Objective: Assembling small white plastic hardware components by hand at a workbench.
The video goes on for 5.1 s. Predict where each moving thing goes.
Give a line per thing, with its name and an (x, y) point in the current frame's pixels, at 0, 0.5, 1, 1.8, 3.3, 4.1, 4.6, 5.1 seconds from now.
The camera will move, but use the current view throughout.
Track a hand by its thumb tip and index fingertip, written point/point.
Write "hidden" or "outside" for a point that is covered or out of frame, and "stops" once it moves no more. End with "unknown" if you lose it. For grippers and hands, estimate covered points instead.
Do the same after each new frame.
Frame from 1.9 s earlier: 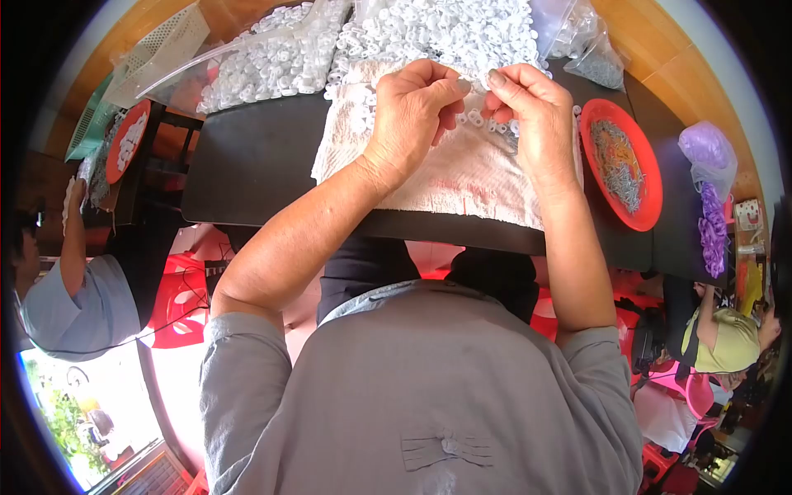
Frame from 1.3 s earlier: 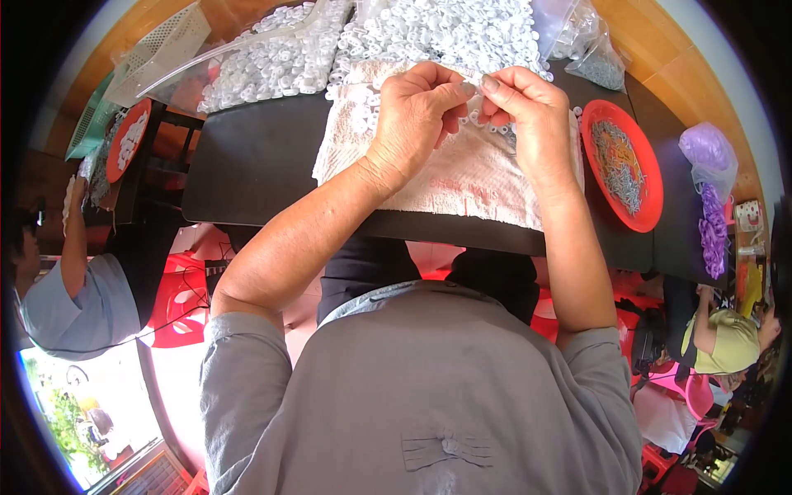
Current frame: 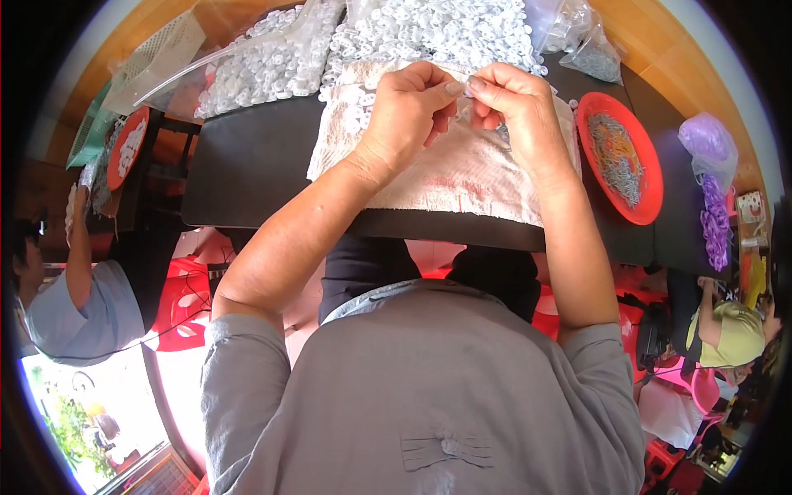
small white plastic roller housing: (467, 88) (473, 82) (467, 95) (460, 105) hidden hidden hidden hidden
left hand: (458, 83)/(457, 96) (469, 82)/(465, 82) (488, 114)/(473, 88) (481, 122)/(461, 103) (482, 108)/(481, 114) (461, 98)/(461, 99) (465, 107)/(461, 113) (460, 108)/(459, 115)
right hand: (474, 80)/(469, 94) (487, 79)/(478, 94) (480, 85)/(465, 99) (476, 98)/(468, 117) (530, 61)/(525, 80) (474, 97)/(474, 109) (481, 104)/(474, 112) (478, 104)/(470, 109)

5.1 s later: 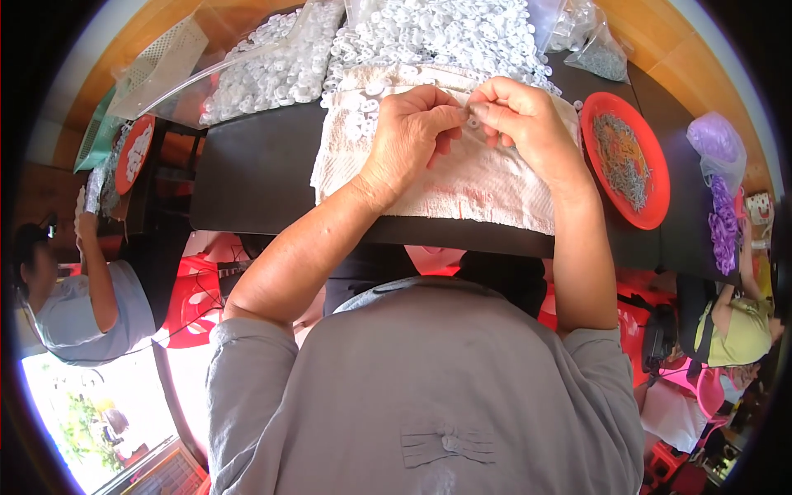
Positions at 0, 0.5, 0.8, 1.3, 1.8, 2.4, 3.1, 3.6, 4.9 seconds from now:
left hand: (460, 112)/(460, 119) (458, 109)/(457, 106) (440, 105)/(445, 96) (452, 106)/(453, 109) (446, 94)/(449, 97) (446, 101)/(446, 103) stops
right hand: (478, 108)/(471, 113) (475, 105)/(472, 115) (495, 82)/(490, 92) (484, 87)/(482, 96) (464, 100)/(463, 104) (469, 102)/(461, 101) (469, 94)/(464, 96) stops

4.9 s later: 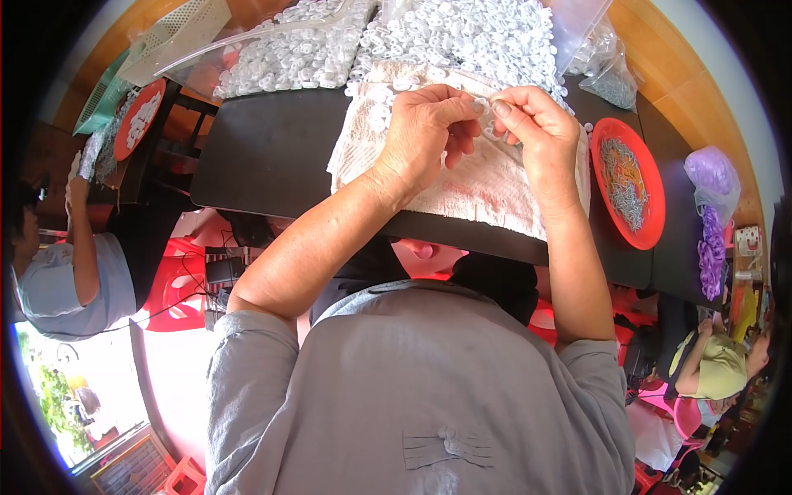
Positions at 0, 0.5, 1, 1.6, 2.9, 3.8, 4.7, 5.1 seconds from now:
small white plastic roller housing: hidden hidden hidden hidden hidden (488, 125) (494, 97) (493, 101)
right hand: (499, 107)/(494, 104) (498, 106)/(494, 103) (503, 105)/(497, 100) (494, 109)/(489, 109) (497, 112)/(491, 112) (492, 123)/(495, 122) (501, 97)/(497, 92) (501, 100)/(497, 94)

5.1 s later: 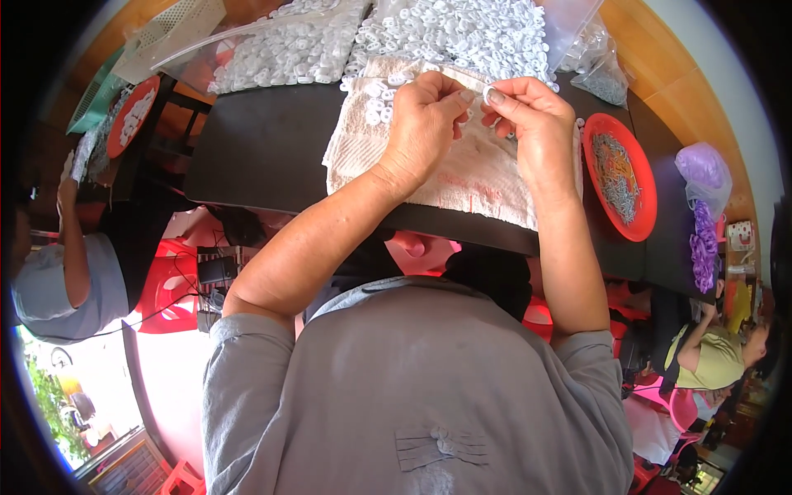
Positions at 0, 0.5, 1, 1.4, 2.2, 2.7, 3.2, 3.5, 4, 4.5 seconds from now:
small white plastic roller housing: (488, 95) (480, 97) (489, 99) (490, 120) (482, 126) (456, 76) (473, 93) (482, 103) (496, 120) hidden
left hand: (470, 93)/(466, 98) (473, 99)/(467, 106) (487, 103)/(481, 100) (504, 141)/(494, 114) (496, 143)/(483, 125) (466, 77)/(455, 78) (465, 69)/(464, 83) (466, 101)/(469, 97) (494, 137)/(494, 115) outside
right hand: (496, 95)/(491, 89) (488, 98)/(484, 94) (505, 97)/(493, 101) (503, 109)/(490, 121) (494, 115)/(490, 134) (460, 146)/(469, 146) (459, 150)/(459, 140) (472, 135)/(474, 140) (508, 110)/(501, 129) (545, 83)/(534, 96)

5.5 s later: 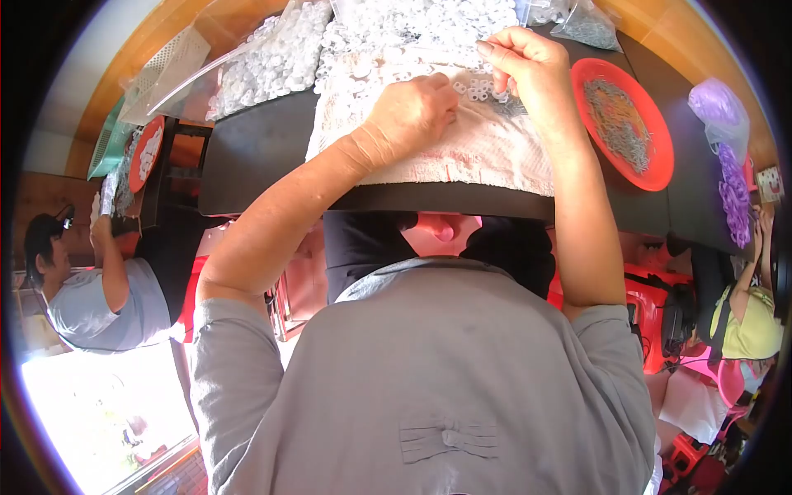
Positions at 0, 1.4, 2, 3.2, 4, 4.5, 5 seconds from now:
small white plastic wheel with pin: hidden (467, 75) (449, 65) (450, 64) (448, 78) (450, 69) hidden
left hand: (449, 110)/(445, 108) (460, 82)/(453, 76) (441, 64)/(443, 70) (440, 63)/(442, 70) (442, 79)/(443, 83) (444, 72)/(443, 77) (476, 114)/(480, 112)
right hand: (479, 47)/(481, 53) (478, 57)/(479, 55) (458, 65)/(456, 62) (463, 69)/(460, 70) (463, 77)/(457, 73) (457, 69)/(456, 66) (461, 48)/(457, 47)

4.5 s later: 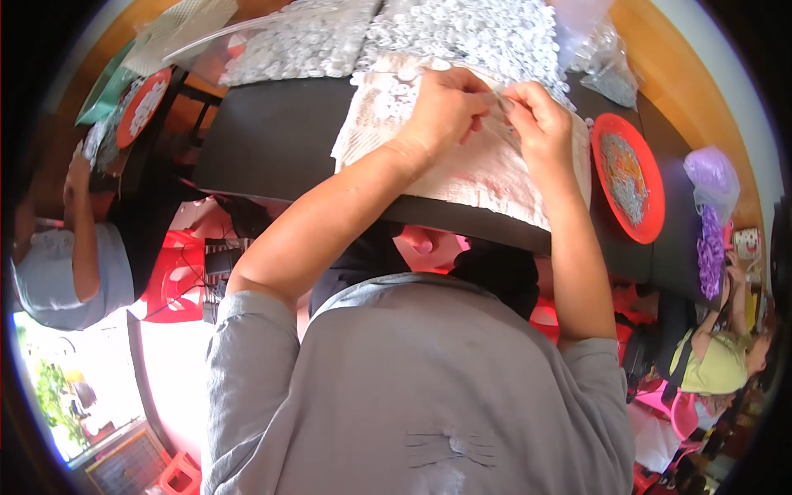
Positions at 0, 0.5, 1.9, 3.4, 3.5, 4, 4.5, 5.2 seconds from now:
small white plastic wheel with pin: (497, 98) hidden hidden hidden hidden (485, 80) (488, 84) (490, 87)
left hand: (492, 99)/(488, 103) (522, 151)/(526, 149) (468, 64)/(473, 72) (446, 54)/(455, 60) (448, 54)/(455, 62) (479, 79)/(476, 86) stops
right hand: (505, 99)/(504, 97) (513, 81)/(509, 78) (514, 100)/(504, 93) (452, 133)/(457, 129) (472, 108)/(470, 114) (513, 83)/(501, 92) (508, 88)/(500, 95) (502, 87)/(493, 94)

